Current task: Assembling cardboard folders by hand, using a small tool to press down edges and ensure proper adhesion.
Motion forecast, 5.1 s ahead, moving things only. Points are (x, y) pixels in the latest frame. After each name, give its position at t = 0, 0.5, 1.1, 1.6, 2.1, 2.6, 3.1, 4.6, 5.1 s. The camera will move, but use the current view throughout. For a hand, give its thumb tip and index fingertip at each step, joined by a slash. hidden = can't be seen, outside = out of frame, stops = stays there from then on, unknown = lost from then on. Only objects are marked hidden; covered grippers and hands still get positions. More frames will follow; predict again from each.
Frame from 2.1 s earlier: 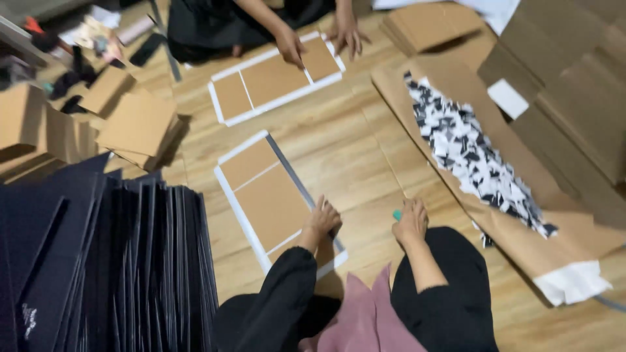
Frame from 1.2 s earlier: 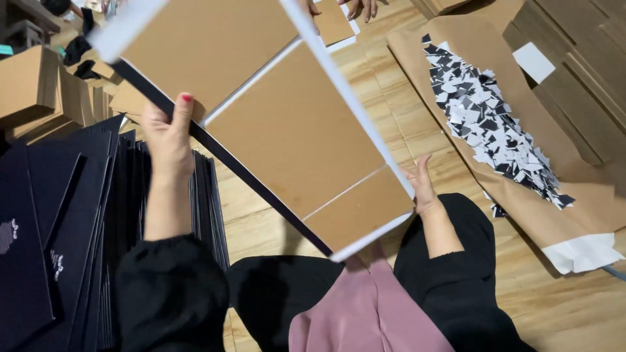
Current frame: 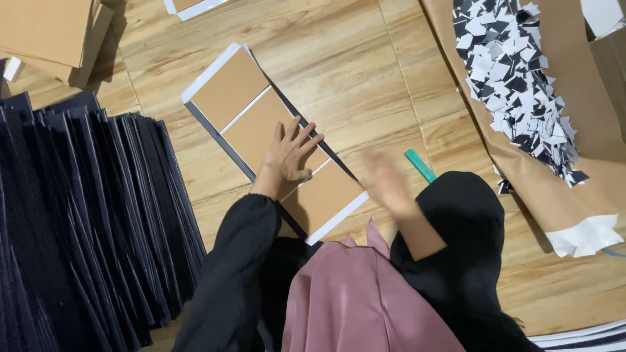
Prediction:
three-panel cardboard folder cover: (276, 144) (265, 148) (263, 146) (269, 153) (269, 153) (261, 156) (262, 148) (258, 143) (257, 139)
small green pressing tool: (421, 165) (331, 154) (321, 154) (328, 162) (316, 147) (320, 170) (318, 167) (250, 62) (249, 72)
left hand: (309, 174)/(323, 135) (300, 165)/(308, 140) (296, 159)/(303, 136) (294, 161)/(302, 136) (292, 160)/(299, 138) (289, 136)/(292, 109) (272, 122)/(275, 95) (248, 100)/(253, 87) (244, 99)/(239, 79)
right hand: (363, 179)/(366, 152) (335, 161)/(331, 147) (337, 164)/(333, 150) (335, 168)/(333, 159) (320, 155)/(321, 145) (331, 175)/(325, 169) (328, 169)/(328, 163) (253, 69)/(252, 60) (253, 75)/(253, 70)

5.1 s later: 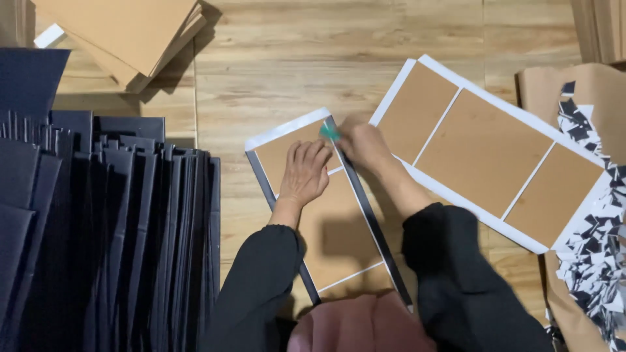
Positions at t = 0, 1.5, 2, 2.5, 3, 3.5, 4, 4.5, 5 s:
three-panel cardboard folder cover: (329, 217) (341, 232) (338, 235) (331, 228) (336, 232) (363, 334) (325, 251) (337, 274) (329, 267)
small green pressing tool: (331, 132) (383, 216) (402, 265) (462, 285) (478, 301) stops
left hand: (325, 167)/(330, 147) (351, 304)/(336, 260) (347, 304)/(336, 264) (330, 286)/(293, 269) (322, 264)/(298, 254) (316, 348)/(314, 294) (289, 223)/(287, 197) (409, 306)/(438, 241) (406, 302)/(446, 245)
right hand: (339, 141)/(338, 134) (385, 227)/(388, 216) (405, 277)/(408, 265) (473, 287)/(476, 283) (401, 276)/(401, 272) (529, 304)/(477, 268) (411, 290)/(431, 275) (428, 320)/(445, 269) (423, 303)/(429, 266)

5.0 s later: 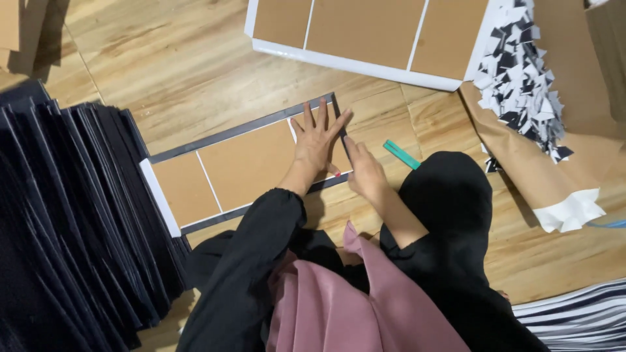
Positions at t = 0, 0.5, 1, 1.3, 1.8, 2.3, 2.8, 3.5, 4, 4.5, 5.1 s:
three-panel cardboard folder cover: (249, 166) (251, 166) (248, 165) (247, 167) (247, 164) (250, 168) (246, 156) (273, 149) (261, 167) stops
small green pressing tool: (402, 154) (367, 130) (348, 157) (353, 149) (334, 111) (361, 199) hidden hidden (406, 150) (406, 150) (401, 133)
left hand: (336, 177)/(347, 109) (336, 176)/(337, 114) (334, 172)/(329, 114) (333, 176)/(327, 112) (337, 172)/(321, 103) (352, 155)/(371, 127) (335, 138)/(332, 146) (146, 137)/(138, 142) (220, 164)/(178, 163) (344, 184)/(330, 115) (344, 182)/(341, 117)
right hand: (352, 174)/(346, 138) (368, 142)/(370, 126) (356, 168)/(355, 154) (361, 161)/(362, 148) (351, 117)/(347, 107) (367, 207)/(364, 190) (390, 140)/(403, 122) (465, 123)/(402, 121) (350, 164)/(364, 135) (343, 167)/(348, 126) (399, 146)/(410, 134)

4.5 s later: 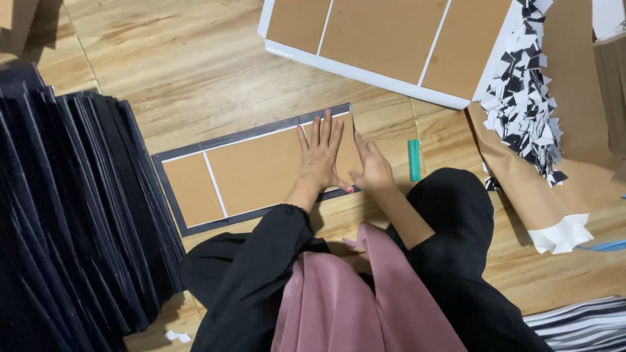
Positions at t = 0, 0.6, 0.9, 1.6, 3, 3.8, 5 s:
three-panel cardboard folder cover: (259, 170) (263, 168) (263, 169) (259, 172) (269, 172) (284, 202) outside
small green pressing tool: (415, 160) (409, 143) (354, 103) (364, 161) (380, 183) stops
left hand: (349, 190)/(341, 121) (350, 189)/(352, 123) (351, 189)/(351, 124) (347, 195)/(348, 126) (222, 179)/(202, 136) (225, 188)/(222, 157) outside
right hand: (349, 173)/(357, 133) (405, 155)/(416, 144) (356, 117)/(359, 104) (366, 174)/(369, 160) (340, 129)/(329, 99) (369, 169)/(355, 157) (340, 64)/(357, 28)

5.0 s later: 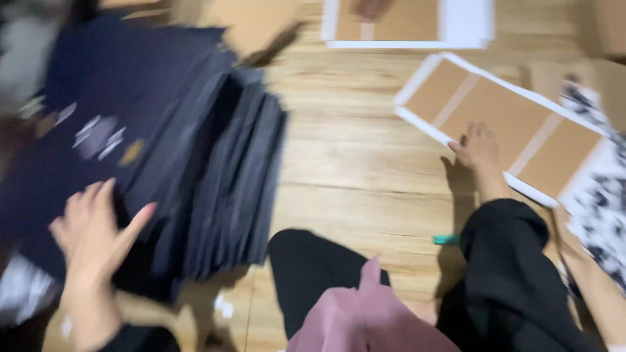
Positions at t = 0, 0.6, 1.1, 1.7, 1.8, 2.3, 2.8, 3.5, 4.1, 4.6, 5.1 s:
three-panel cardboard folder cover: (497, 127) (420, 143) (386, 155) (375, 159) (372, 160) (371, 155) (368, 154) (365, 156) (367, 155) (367, 158) (365, 153)
small green pressing tool: (446, 240) (446, 240) (446, 240) (446, 240) (446, 240) (438, 244) (406, 229) (401, 176) (397, 210) (399, 218) (386, 167)
left hand: (151, 208)/(112, 183) (375, 166)/(367, 150) (366, 183)/(374, 149) (396, 170)/(411, 161) (381, 181)/(407, 161) (398, 180)/(405, 157) (388, 170)/(403, 155) (385, 171)/(400, 155) (386, 170)/(402, 154) (382, 142)/(392, 124) (377, 136)/(390, 120)
right hand: (450, 142)/(471, 123) (371, 166)/(380, 158) (421, 194)/(448, 169) (408, 222)/(416, 195) (407, 223)/(412, 198) (450, 241)/(449, 236) (421, 229)/(415, 221) (407, 182)/(409, 176) (407, 215)/(404, 206) (400, 221)/(400, 217) (392, 174)/(392, 163)

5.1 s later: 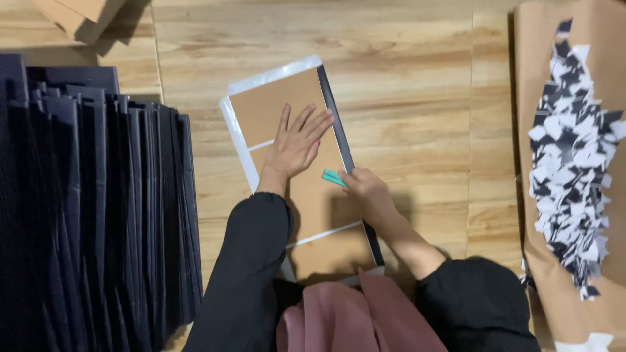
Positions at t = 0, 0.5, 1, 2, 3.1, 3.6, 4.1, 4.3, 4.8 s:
three-panel cardboard folder cover: (303, 181) (301, 184) (303, 181) (305, 180) (321, 241) (320, 236) (324, 269) (324, 269) (309, 197)
small green pressing tool: (335, 178) (349, 144) (329, 64) (325, 128) (455, 235) (454, 251) stops
left hand: (318, 143)/(334, 118) (318, 143)/(334, 118) (317, 142)/(332, 117) (325, 149)/(317, 104) outside/(381, 345) outside outside outside outside
right hand: (344, 187)/(341, 173) (353, 158)/(363, 129) (336, 82)/(335, 63) (335, 144)/(329, 131) (446, 231)/(448, 228) (375, 265)/(384, 235) outside outside/(454, 302) (350, 245)/(396, 225)

